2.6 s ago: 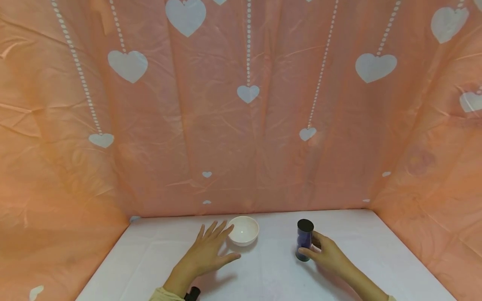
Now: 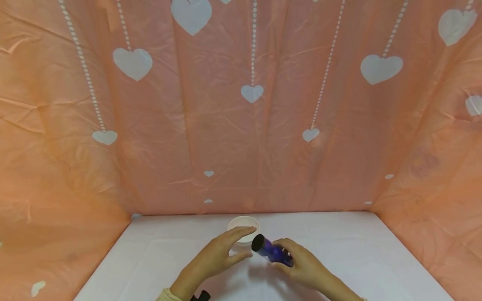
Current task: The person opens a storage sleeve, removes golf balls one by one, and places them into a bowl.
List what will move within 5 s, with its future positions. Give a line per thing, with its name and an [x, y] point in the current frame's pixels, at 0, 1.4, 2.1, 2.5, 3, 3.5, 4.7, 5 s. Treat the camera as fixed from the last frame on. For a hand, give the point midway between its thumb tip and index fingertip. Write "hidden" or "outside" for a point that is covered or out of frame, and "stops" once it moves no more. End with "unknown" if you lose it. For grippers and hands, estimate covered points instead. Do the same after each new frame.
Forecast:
clear plastic storage sleeve: [274, 253] [270, 260] stops
black round sleeve cap: [258, 243] [249, 253] stops
blue golf ball: [265, 248] [258, 255] [258, 257] stops
blue golf ball: [275, 253] [270, 260] stops
left hand: [250, 242] [249, 255] [249, 259] [248, 263] [248, 258] [248, 255] [250, 256] [248, 261]
right hand: [268, 256] [265, 263] stops

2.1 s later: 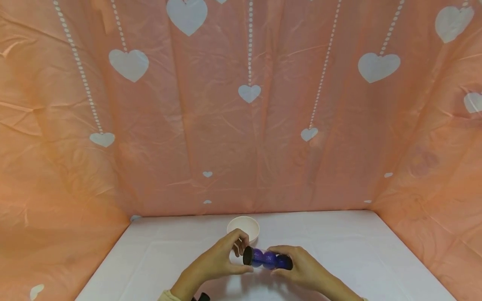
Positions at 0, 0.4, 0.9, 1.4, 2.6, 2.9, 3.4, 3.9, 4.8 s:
left hand: [248, 259] [247, 263] [247, 258] [248, 256] [250, 256] [247, 261] [247, 259] [251, 252] [249, 248]

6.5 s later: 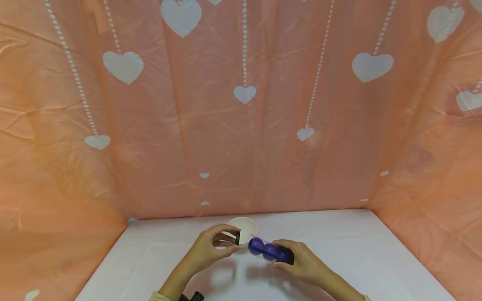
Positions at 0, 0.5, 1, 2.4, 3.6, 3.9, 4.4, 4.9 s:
black round sleeve cap: [237, 238] [234, 246] [229, 257] [226, 262] [224, 267] stops
left hand: [236, 240] [234, 246] [229, 257] [225, 263] [223, 258] [233, 252] [245, 245] [248, 248]

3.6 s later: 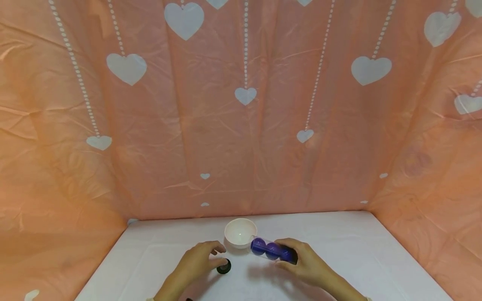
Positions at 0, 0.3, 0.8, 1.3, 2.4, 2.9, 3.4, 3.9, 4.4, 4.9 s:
left hand: [224, 259] [233, 252] [245, 245] [249, 249] [249, 252] stops

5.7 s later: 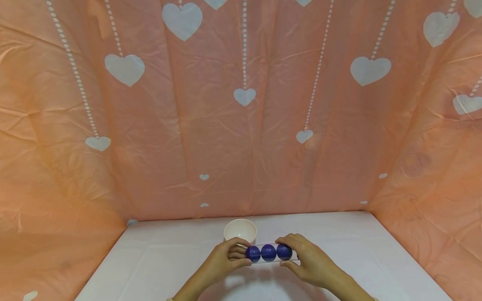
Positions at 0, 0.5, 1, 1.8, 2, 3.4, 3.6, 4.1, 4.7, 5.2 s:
blue golf ball: [253, 254] [251, 254] [247, 251] [238, 239] [238, 238] [240, 235] [239, 236] [242, 239] stops
left hand: [249, 256] [248, 256] [245, 252] [236, 239] [236, 238] [238, 239] [238, 239] [237, 240] [241, 246] [246, 251]

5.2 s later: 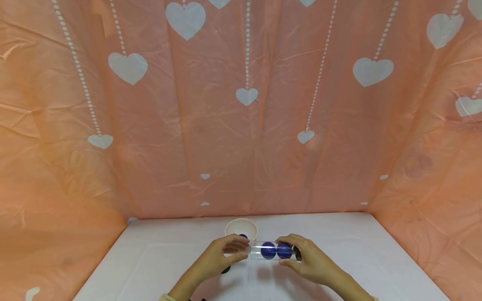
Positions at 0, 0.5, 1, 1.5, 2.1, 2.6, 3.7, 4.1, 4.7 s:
blue golf ball: [268, 250] [268, 251] [268, 252] [268, 253] [268, 254] [264, 254] [247, 252] [243, 247] [235, 237]
blue golf ball: [284, 250] [284, 251] [284, 252] [284, 253] [284, 253] [280, 253] [267, 252] stops
left hand: [247, 250] [249, 252] [249, 254] [250, 255] [250, 256] [249, 256] [245, 252] [241, 247] [234, 237]

